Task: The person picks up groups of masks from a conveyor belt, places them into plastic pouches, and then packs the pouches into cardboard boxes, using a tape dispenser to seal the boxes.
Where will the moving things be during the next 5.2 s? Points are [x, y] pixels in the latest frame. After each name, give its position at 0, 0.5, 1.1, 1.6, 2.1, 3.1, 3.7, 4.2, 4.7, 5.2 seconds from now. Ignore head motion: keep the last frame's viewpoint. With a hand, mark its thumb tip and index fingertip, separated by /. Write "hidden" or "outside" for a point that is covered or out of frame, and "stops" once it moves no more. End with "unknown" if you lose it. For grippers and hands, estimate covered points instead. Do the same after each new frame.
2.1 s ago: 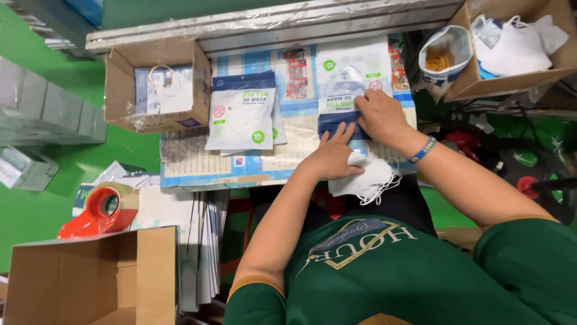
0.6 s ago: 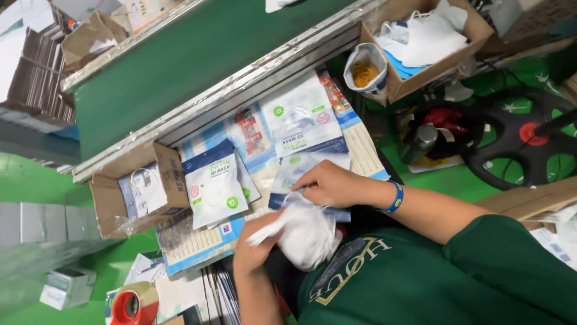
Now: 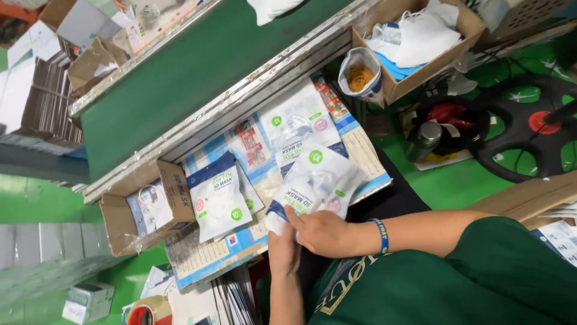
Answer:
bunch of white masks: hidden hidden hidden hidden [244, 41] [282, 153] [329, 199] [333, 210] [352, 203] [310, 185]
white and navy mask pouch: [316, 185] [333, 264] [326, 251] [237, 202] [220, 195] stops
white and navy mask pouch: [298, 125] [298, 125] [298, 125] [298, 125] [298, 125] [298, 125] [298, 125] [298, 125] [297, 139] [298, 159]
left hand: [291, 219]/[289, 204] [362, 261]/[364, 242] [314, 250]/[312, 242] [227, 173]/[217, 166] [226, 153]/[194, 140] [284, 169]/[269, 152] [309, 225]/[290, 194] [317, 203]/[309, 177] [344, 198]/[341, 184] [293, 186]/[294, 170]
right hand: [301, 237]/[288, 207] [330, 279]/[298, 247] [330, 238]/[328, 233] [246, 165]/[251, 162] [269, 45]/[269, 31] [306, 163]/[298, 154] [337, 214]/[326, 204] [332, 158]/[333, 154] [323, 148]/[316, 139] [311, 160]/[308, 156]

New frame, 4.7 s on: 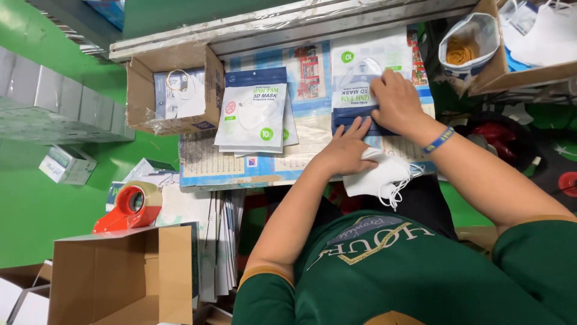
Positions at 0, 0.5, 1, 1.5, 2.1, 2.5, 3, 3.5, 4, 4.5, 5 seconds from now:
bunch of white masks: [379, 177] [353, 142] [329, 132] hidden hidden hidden hidden hidden hidden hidden hidden
bunch of white masks: hidden hidden hidden outside outside outside outside outside [336, 4] [343, 151] [343, 173]
white and navy mask pouch: [368, 83] [370, 104] [368, 112] [377, 220] [321, 190] [245, 125] [251, 111] stops
white and navy mask pouch: hidden hidden [361, 89] [361, 89] [361, 89] [361, 89] [361, 89] [361, 89] [361, 89] [361, 89] [329, 75]
left hand: [374, 169]/[373, 154] [334, 136]/[341, 119] [337, 140]/[341, 134] [366, 232]/[375, 228] [294, 162]/[300, 159] [276, 124]/[264, 103] [268, 104]/[253, 80] outside [327, 63]/outside [329, 162]/[309, 119] [328, 170]/[323, 157]
right hand: [375, 108]/[374, 95] [366, 114]/[363, 109] [338, 151]/[333, 121] [363, 221]/[350, 200] [350, 169]/[340, 160] [363, 157]/[355, 149] outside outside [341, 51]/[342, 12] [343, 160]/[336, 150] [336, 88]/[335, 84]

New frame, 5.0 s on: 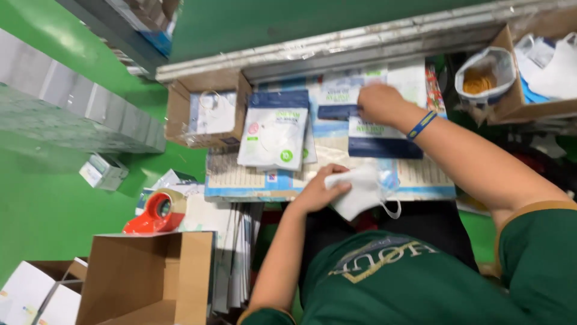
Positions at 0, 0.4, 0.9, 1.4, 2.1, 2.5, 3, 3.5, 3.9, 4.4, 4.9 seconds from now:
bunch of white masks: [362, 190] [356, 187] [376, 212] [349, 192] [348, 180] hidden hidden hidden hidden hidden hidden
white and navy mask pouch: [352, 95] [370, 100] [378, 135] [384, 135] [376, 170] [389, 241] [342, 196] [285, 140] [284, 158] [288, 198] [161, 311]
stack of filled mask pouches: [278, 135] [278, 135] [278, 135] [278, 135] [278, 135] [278, 135] [278, 135] [278, 135] [287, 148] [289, 179] [174, 273]
left hand: [348, 187]/[344, 173] [351, 195]/[351, 181] [368, 219]/[376, 208] [344, 192]/[350, 177] [354, 194]/[362, 179] [384, 253]/[393, 244] [318, 184]/[313, 184] [283, 140]/[269, 127] [277, 165]/[226, 136] [296, 213]/[281, 185] [170, 263]/[168, 233]
right hand: [358, 107]/[358, 103] [370, 121]/[377, 121] [379, 154]/[381, 152] [373, 157]/[363, 152] [354, 202]/[347, 180] [374, 239]/[358, 215] [341, 174]/[345, 171] [300, 118]/[308, 122] [303, 161]/[297, 139] [315, 203]/[302, 174] [285, 212]/[258, 188]

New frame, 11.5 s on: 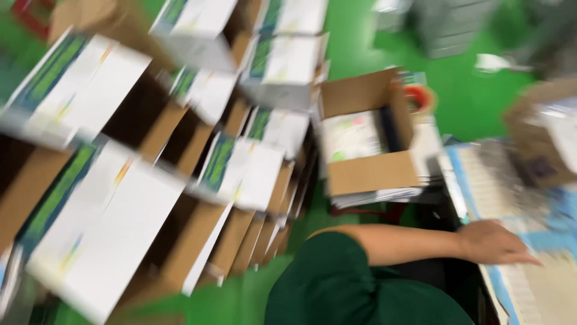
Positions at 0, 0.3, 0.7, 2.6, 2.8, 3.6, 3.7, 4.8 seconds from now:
bunch of white masks: hidden outside outside [516, 263] [513, 249] [544, 275] [556, 313] outside
left hand: [526, 262]/[503, 258] [504, 239]/[500, 235] [510, 228]/[502, 227] [510, 247]/[534, 227] [513, 241]/[535, 218] [530, 272]/[522, 266] [541, 282]/[534, 272] outside

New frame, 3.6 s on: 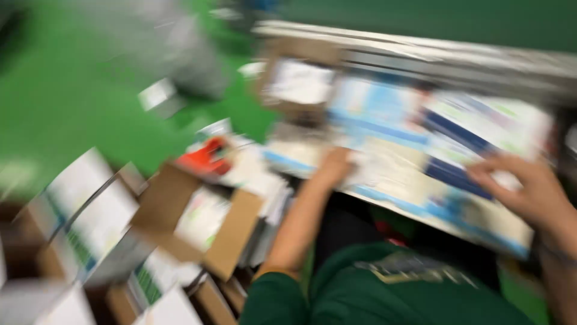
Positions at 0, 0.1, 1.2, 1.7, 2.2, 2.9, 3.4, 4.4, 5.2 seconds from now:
bunch of white masks: [368, 170] [381, 192] [442, 169] [416, 159] [419, 149] hidden hidden hidden hidden
white and navy mask pouch: [482, 131] [490, 123] hidden hidden [431, 150] [433, 236] [432, 236] [373, 107] [355, 98]
left hand: [370, 171]/[367, 170] [370, 176]/[368, 171] [453, 164]/[460, 138] [419, 144]/[431, 130] [423, 143]/[421, 135] [432, 246]/[438, 240] [419, 226]/[415, 192] [395, 135]/[393, 109] [395, 159]/[391, 140]
right hand: [479, 177]/[476, 168] [507, 164]/[505, 154] unknown

